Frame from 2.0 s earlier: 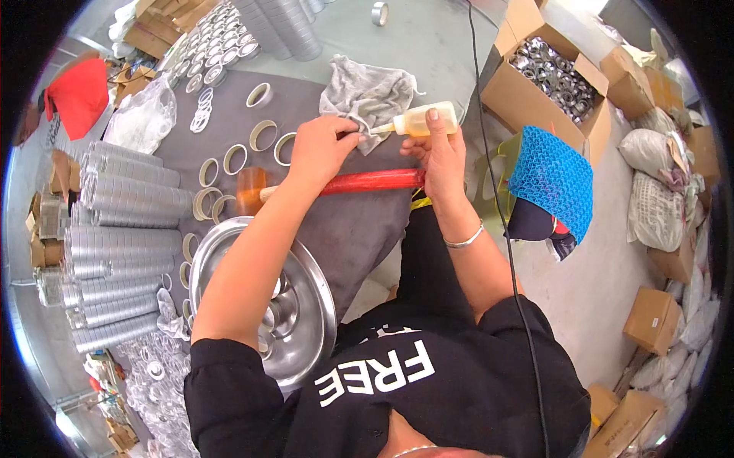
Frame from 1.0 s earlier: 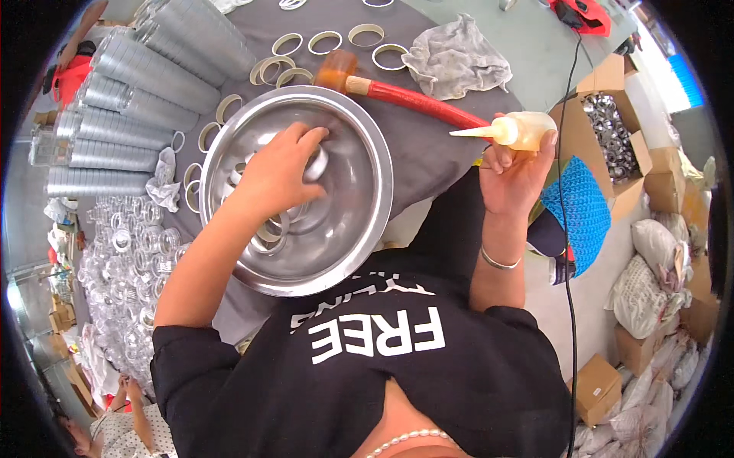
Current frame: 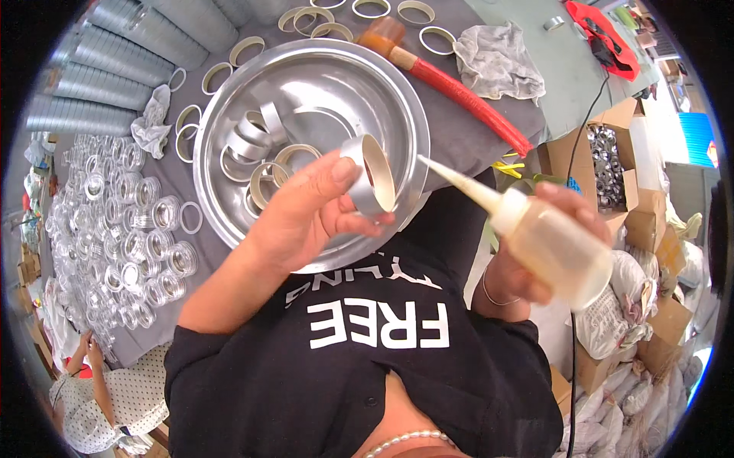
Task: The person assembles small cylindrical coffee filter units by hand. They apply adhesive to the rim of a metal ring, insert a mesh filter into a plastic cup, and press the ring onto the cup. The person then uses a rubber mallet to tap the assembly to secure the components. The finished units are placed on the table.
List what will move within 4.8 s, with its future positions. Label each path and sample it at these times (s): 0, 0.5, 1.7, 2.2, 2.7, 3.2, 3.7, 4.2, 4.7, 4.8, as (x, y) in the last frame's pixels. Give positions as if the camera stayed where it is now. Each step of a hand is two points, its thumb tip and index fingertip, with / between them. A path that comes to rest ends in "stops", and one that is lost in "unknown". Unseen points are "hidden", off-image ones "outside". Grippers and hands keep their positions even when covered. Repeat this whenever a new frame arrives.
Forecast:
glue squeeze bottle: (548, 244) (467, 268) (543, 162) (571, 150) (570, 101) (587, 86) stops
large steel bowl: (311, 155) (311, 155) (311, 155) (311, 155) (302, 81) (508, 23) (510, 32) stops
silver metal ring: (369, 175) (383, 204) (291, 22) (251, 42) stops
left hand: (337, 157)/(377, 158) (361, 189)/(392, 180) (304, 38)/outside (186, 179)/(182, 184) (193, 189)/(197, 184) (490, 30)/(484, 31) (480, 50)/(474, 56) (398, 156)/(392, 163) (233, 238)/(201, 229) (198, 238)/(165, 232)
right hand: (530, 305)/(592, 202) (436, 317)/(511, 231) (557, 168)/(530, 151) (567, 175)/(550, 140) (545, 92)/(563, 88) (576, 110)/(591, 116) (588, 110)/(589, 109) (611, 121)/(604, 118) (304, 165)/(304, 142) (260, 177)/(254, 140)

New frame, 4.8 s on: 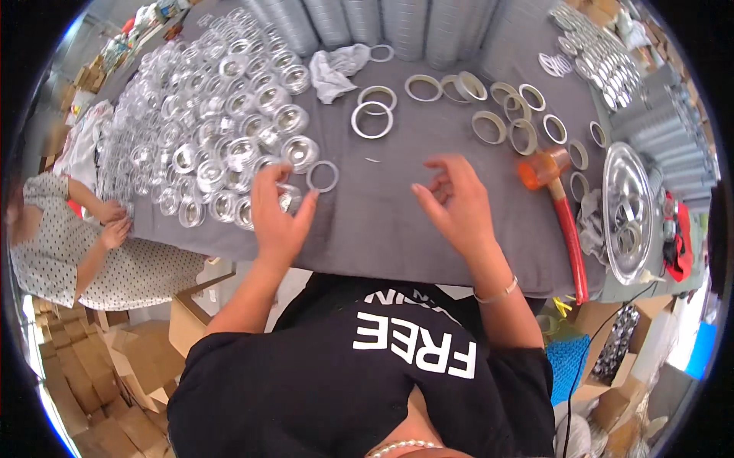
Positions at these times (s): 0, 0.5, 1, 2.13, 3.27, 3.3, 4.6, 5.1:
silver metal ring: (372, 120) (382, 119) (480, 216) (425, 225) (425, 226) (425, 226) hidden hidden
silver metal ring: (377, 100) (377, 100) (377, 100) (377, 100) (433, 123) (444, 132) (426, 213) (424, 214)
clear plastic filter cup: (299, 153) (297, 149) (425, 224) (425, 225) (425, 226) (425, 226) hidden hidden
clear plastic filter cup: hidden (286, 202) (286, 202) (286, 202) (296, 196) (297, 197) (426, 210) (424, 214)
left hand: (314, 195)/(290, 166) (303, 171)/(299, 126) (423, 260)/(433, 192) (416, 255)/(417, 177) (294, 219)/(286, 176) (296, 219)/(289, 176) (420, 239)/(413, 160) (414, 237)/(412, 159)
right hand: (415, 195)/(429, 164) (376, 141)/(401, 99) (468, 246)/(496, 202) (425, 259)/(445, 200) (422, 140)/(441, 106) (438, 149)/(456, 115) (421, 240)/(440, 192) (414, 239)/(436, 193)

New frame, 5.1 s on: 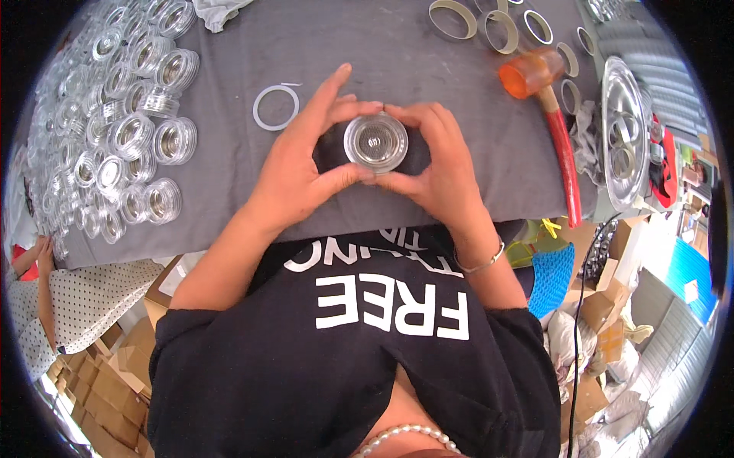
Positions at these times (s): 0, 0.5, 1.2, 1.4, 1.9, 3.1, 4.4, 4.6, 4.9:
silver metal ring: outside outside outside outside outside hidden outside outside (459, 114)
silver metal ring: (453, 19) (453, 19) (453, 19) (453, 19) (453, 21) (467, 148) (381, 147) stops
clear plastic filter cup: (174, 141) (174, 141) (174, 141) (174, 141) (180, 135) (376, 146) stops
clear plastic filter cup: hidden hidden (175, 70) (175, 70) (175, 70) (175, 70) (187, 61) (182, 79) (351, 139)
left hand: (368, 174)/(346, 71) (436, 243)/(455, 126) (285, 180)/(448, 143) (219, 235)/(245, 131) (187, 121)/(140, 91) (377, 190)/(374, 108) (184, 94)/(175, 44) (184, 95)/(176, 54) (339, 169)/(356, 93)
right hand: (369, 176)/(389, 111) (530, 201)/(429, 247) (406, 156)/(407, 58) (517, 42)/(527, 19) (456, 41)/outside (449, 183)/(484, 115) outside (441, 6)/outside (449, 137)/(469, 86)

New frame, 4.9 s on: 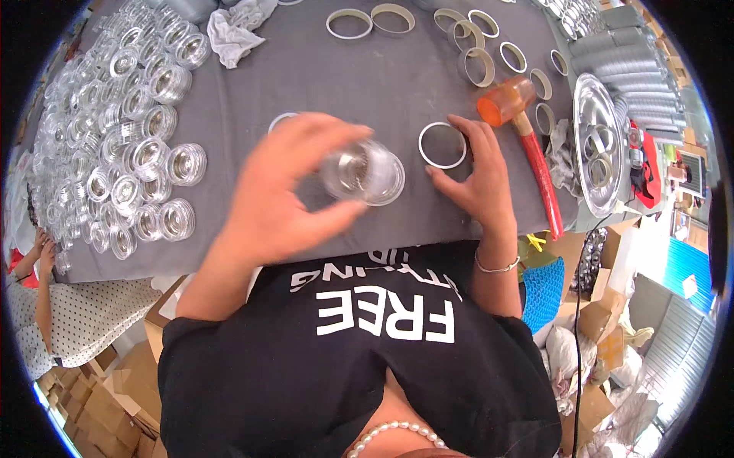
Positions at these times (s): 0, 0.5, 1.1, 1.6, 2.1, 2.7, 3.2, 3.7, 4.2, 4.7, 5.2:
silver metal ring: (443, 145) (396, 175) (383, 182) hidden hidden hidden hidden hidden hidden hidden hidden
silver metal ring: (392, 18) (392, 18) (392, 18) (392, 18) (392, 18) (392, 18) (392, 18) (405, 25) (456, 123) (375, 146) (376, 149)
clear plastic filter cup: (353, 171) (385, 179) (382, 184) (261, 55) (271, 42) (371, 117) (359, 152) (382, 145) hidden hidden hidden
clear plastic filter cup: (186, 165) (186, 165) (186, 165) (186, 165) (186, 165) (186, 165) (186, 165) (197, 156) (372, 147) stops
left hand: (343, 197)/(357, 132) (375, 219)/(365, 129) (370, 217)/(374, 151) (236, 182)/(193, 122) (279, 62)/(255, 22) (372, 140)/(357, 82) (365, 189)/(339, 107) (203, 179)/(198, 125) (383, 188)/(388, 109) (377, 186)/(367, 105) (363, 193)/(344, 108)
right hand: (436, 166)/(452, 119) (389, 212)/(412, 135) (369, 223)/(389, 147) (374, 86)/(348, 36) (354, 86)/(355, 34) (355, 160)/(376, 92) (397, 160)/(385, 102) (412, 46)/(406, 2) (445, 165)/(466, 88) (377, 186)/(395, 111) (385, 180)/(395, 104)

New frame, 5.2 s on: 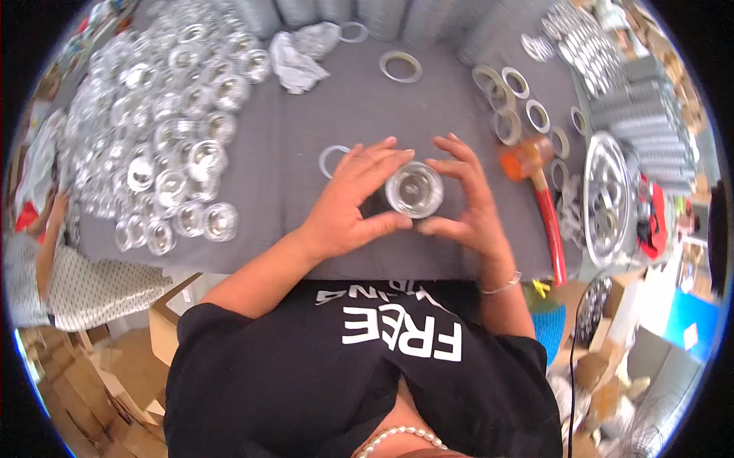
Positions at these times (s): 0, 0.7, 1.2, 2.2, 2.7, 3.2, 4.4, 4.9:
silver metal ring: (400, 66) (443, 96) (482, 183) (419, 188) (419, 189) (423, 190) (426, 192) (477, 170)
clear plastic filter cup: (206, 158) (225, 155) (421, 189) (421, 188) (422, 190) (425, 190) (429, 191) (499, 170)
metal mesh filter: hidden (223, 155) (409, 186) (419, 188) (445, 217) (496, 179) (427, 192) (510, 168)
left hand: (401, 228)/(397, 152) (238, 159)/(212, 124) (424, 226)/(419, 135) (412, 219)/(415, 158) (414, 222)/(422, 162) (410, 221)/(422, 158) (414, 220)/(423, 159) (418, 226)/(422, 155)
right hand: (420, 219)/(438, 155) (431, 110)/(448, 83) (451, 220)/(489, 149) (432, 230)/(438, 194) (443, 229)/(450, 201) (480, 207)/(489, 173) (433, 222)/(427, 197) (477, 209)/(487, 194)

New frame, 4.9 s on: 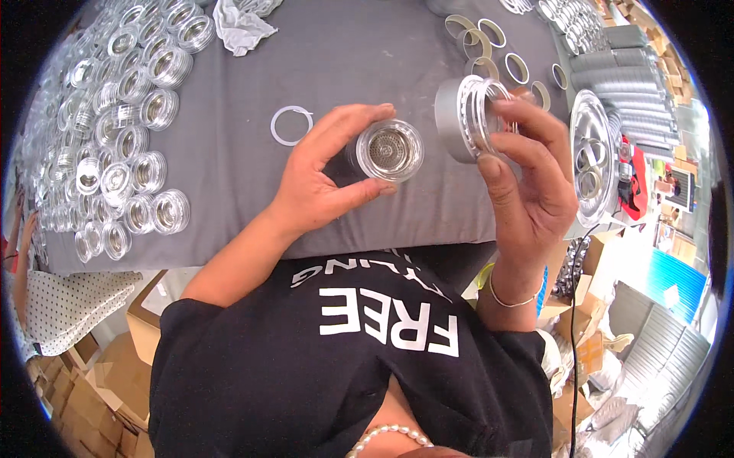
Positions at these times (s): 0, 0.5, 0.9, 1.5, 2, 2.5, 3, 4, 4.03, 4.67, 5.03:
silver metal ring: (456, 119) (387, 148) (392, 146) (392, 146) hidden hidden hidden hidden hidden hidden hidden
silver metal ring: (483, 71) (483, 71) (470, 95) (503, 158) (468, 142) (400, 150) (402, 145) (402, 145) (402, 145) hidden hidden
silver metal ring: (476, 45) (476, 45) (476, 45) (476, 45) (476, 45) (476, 45) (476, 45) (454, 138) (459, 136) (468, 138) (426, 140)
clear plastic filter cup: (484, 118) (388, 147) (393, 146) (393, 146) hidden hidden hidden hidden hidden hidden hidden
clear plastic filter cup: (170, 211) (170, 211) (170, 211) (367, 147) (398, 149) (401, 149) (403, 145) (403, 145) (403, 145) hidden hidden
clear plastic filter cup: (159, 108) (159, 108) (159, 108) (159, 108) (159, 108) (159, 108) (159, 108) (388, 125) (412, 136) (416, 153) (418, 142)
metal mesh filter: (491, 118) (387, 149) (398, 148) hidden hidden hidden hidden hidden hidden hidden hidden
left hand: (388, 189)/(385, 107) (408, 203)/(405, 110) (196, 220)/(162, 183) (359, 185)/(341, 90) (409, 208)/(394, 86) (393, 192)/(388, 98) (275, 151)/(224, 84) (354, 163)/(365, 64) (401, 181)/(436, 84) (424, 214)/(417, 78) (404, 196)/(394, 67)
right hand: (458, 165)/(470, 147) (465, 99)/(497, 60) (462, 122)/(481, 68) (530, 197)/(493, 103) (465, 197)/(499, 90) (392, 197)/(414, 103) (454, 78)/(486, 34) (440, 154)/(472, 113) (443, 154)/(476, 113) (437, 204)/(481, 81) (399, 200)/(430, 93)

